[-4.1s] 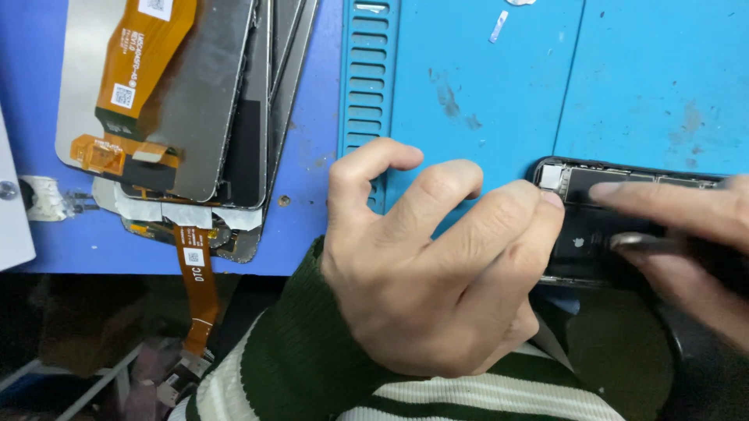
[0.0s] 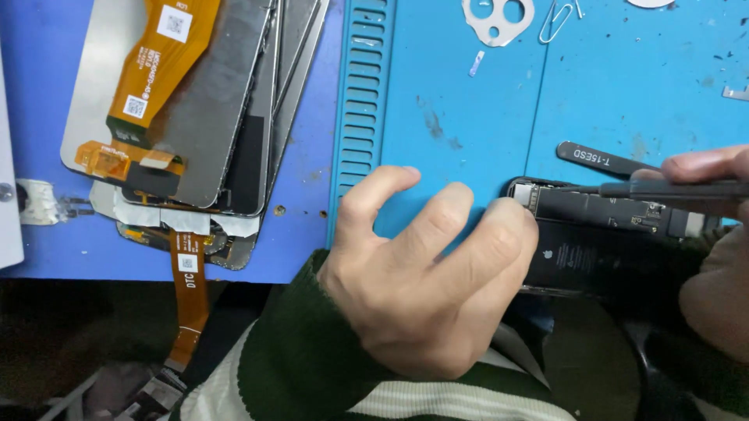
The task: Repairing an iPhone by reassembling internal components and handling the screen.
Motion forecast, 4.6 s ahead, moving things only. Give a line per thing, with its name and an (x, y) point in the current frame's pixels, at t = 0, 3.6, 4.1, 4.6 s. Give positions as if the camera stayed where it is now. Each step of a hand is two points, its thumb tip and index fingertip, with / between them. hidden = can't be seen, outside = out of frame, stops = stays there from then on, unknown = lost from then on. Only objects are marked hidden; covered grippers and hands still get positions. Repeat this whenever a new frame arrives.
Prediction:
dark gray precision screwdriver: (673, 189) hidden hidden outside
left hand: (495, 251)/(511, 230) (509, 262)/(523, 233) (533, 259)/(534, 238) (536, 256)/(537, 245)

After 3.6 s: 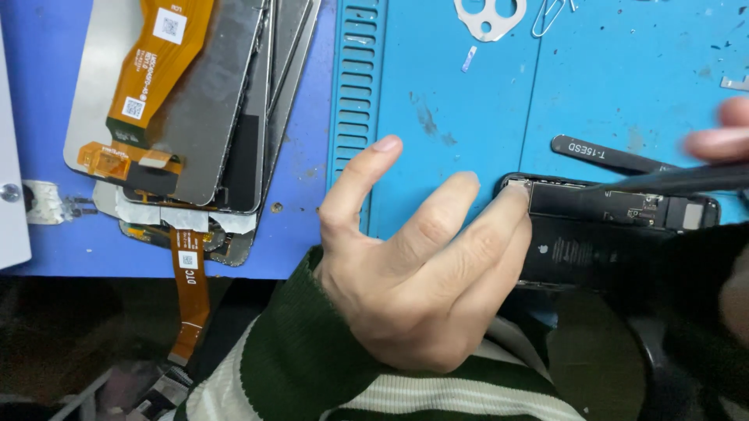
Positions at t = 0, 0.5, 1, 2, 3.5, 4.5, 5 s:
black curved tweezers: (632, 163) (632, 163) (632, 163) (632, 163) (632, 163) (632, 163) (716, 176)
left hand: (500, 253)/(516, 225) (523, 250)/(526, 231) (527, 247)/(529, 237) (531, 238)/(530, 233) (541, 245)/(538, 233) (542, 271)/(548, 242) (528, 254)/(528, 249)

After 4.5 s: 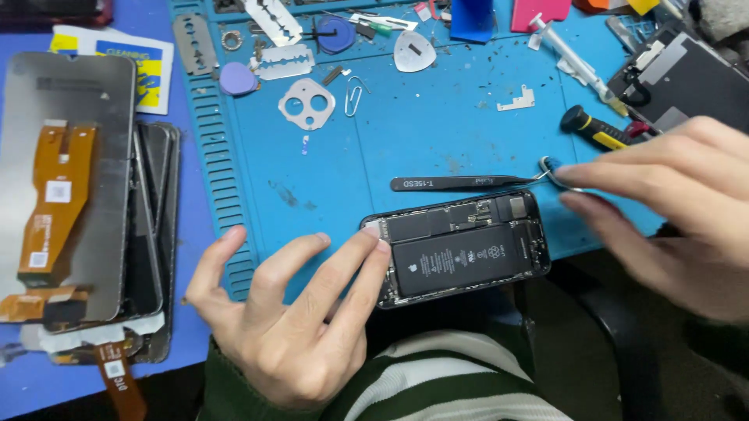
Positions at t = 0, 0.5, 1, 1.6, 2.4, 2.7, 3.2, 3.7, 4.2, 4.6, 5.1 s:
black curved tweezers: (466, 182) (507, 163) (548, 59) (529, 72) (510, 76) (506, 80) (544, 160) (494, 202) (503, 204) stops
left hand: (361, 272)/(381, 249) (356, 263)/(369, 259) (346, 264)/(362, 255) (344, 256)/(359, 252) (341, 253)/(357, 256) (341, 255)/(358, 255) (322, 263)/(352, 246) (323, 243)/(348, 231) stops
right hand: (568, 202)/(562, 172) (501, 178)/(474, 129) (547, 43)/(506, 53) (487, 69)/(492, 86) (466, 73)/(477, 88) (462, 74)/(472, 91) (533, 160)/(524, 156) (472, 210)/(468, 204) (486, 210)/(479, 203) (488, 209)/(483, 200) (494, 204)/(488, 198)

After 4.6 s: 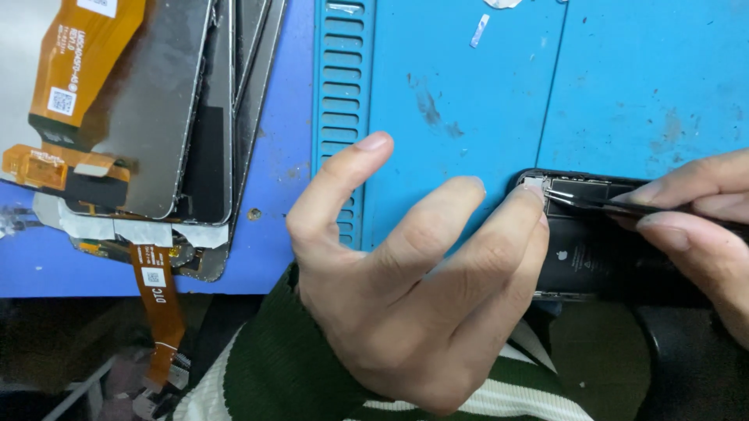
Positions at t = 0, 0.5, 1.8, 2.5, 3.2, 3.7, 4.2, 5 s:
black curved tweezers: (661, 213) (663, 212) (656, 200) (654, 198) (650, 194) stops
left hand: (530, 234)/(529, 226) (530, 242)/(530, 227) (530, 240)/(530, 227) (527, 238)/(529, 224) (519, 243)/(529, 227) (518, 236)/(529, 232) (522, 250)/(533, 228) (520, 258)/(533, 229)
right hand: (653, 219)/(642, 203) (668, 217)/(650, 201) (660, 208)/(640, 192) (662, 203)/(649, 191) (662, 188)/(652, 186) (655, 175)/(629, 200) (664, 173)/(627, 205) (660, 180)/(633, 201)

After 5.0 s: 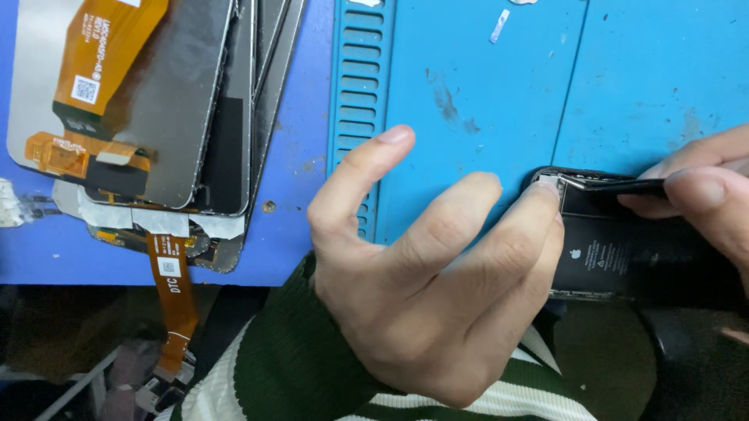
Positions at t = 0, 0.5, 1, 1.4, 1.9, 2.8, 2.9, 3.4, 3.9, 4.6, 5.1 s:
black curved tweezers: (661, 186) (662, 188) (663, 191) (663, 193) (660, 189) (666, 190) (666, 191) (666, 191) (669, 175) (676, 140) (676, 140)
left hand: (532, 244)/(544, 219) (527, 242)/(543, 218) (531, 243)/(542, 219) (539, 228)/(542, 217) (537, 232)/(544, 218) (534, 235)/(544, 217) (537, 232)/(545, 216) (534, 242)/(546, 222) (547, 247)/(552, 229) (644, 310)/(642, 267) (646, 290)/(639, 258)

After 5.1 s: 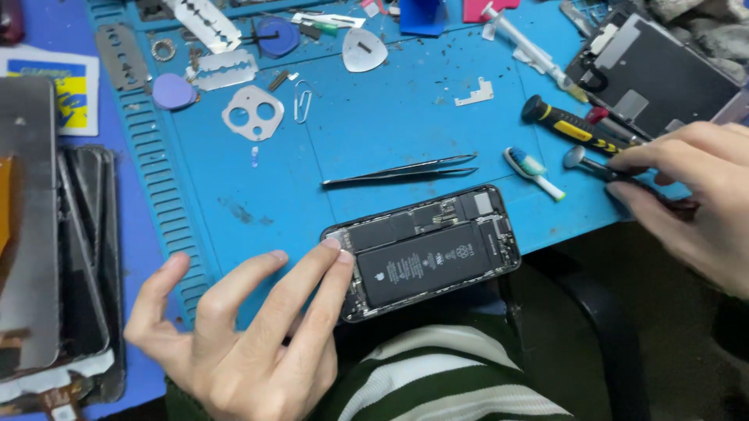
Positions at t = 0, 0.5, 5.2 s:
dark gray precision screwdriver: (626, 182) (482, 182) hidden
left hand: (316, 279)/(345, 258) (278, 269)/(306, 262) (292, 248)/(313, 249)
right hand: (612, 183)/(611, 164) (506, 168)/(483, 148) unknown

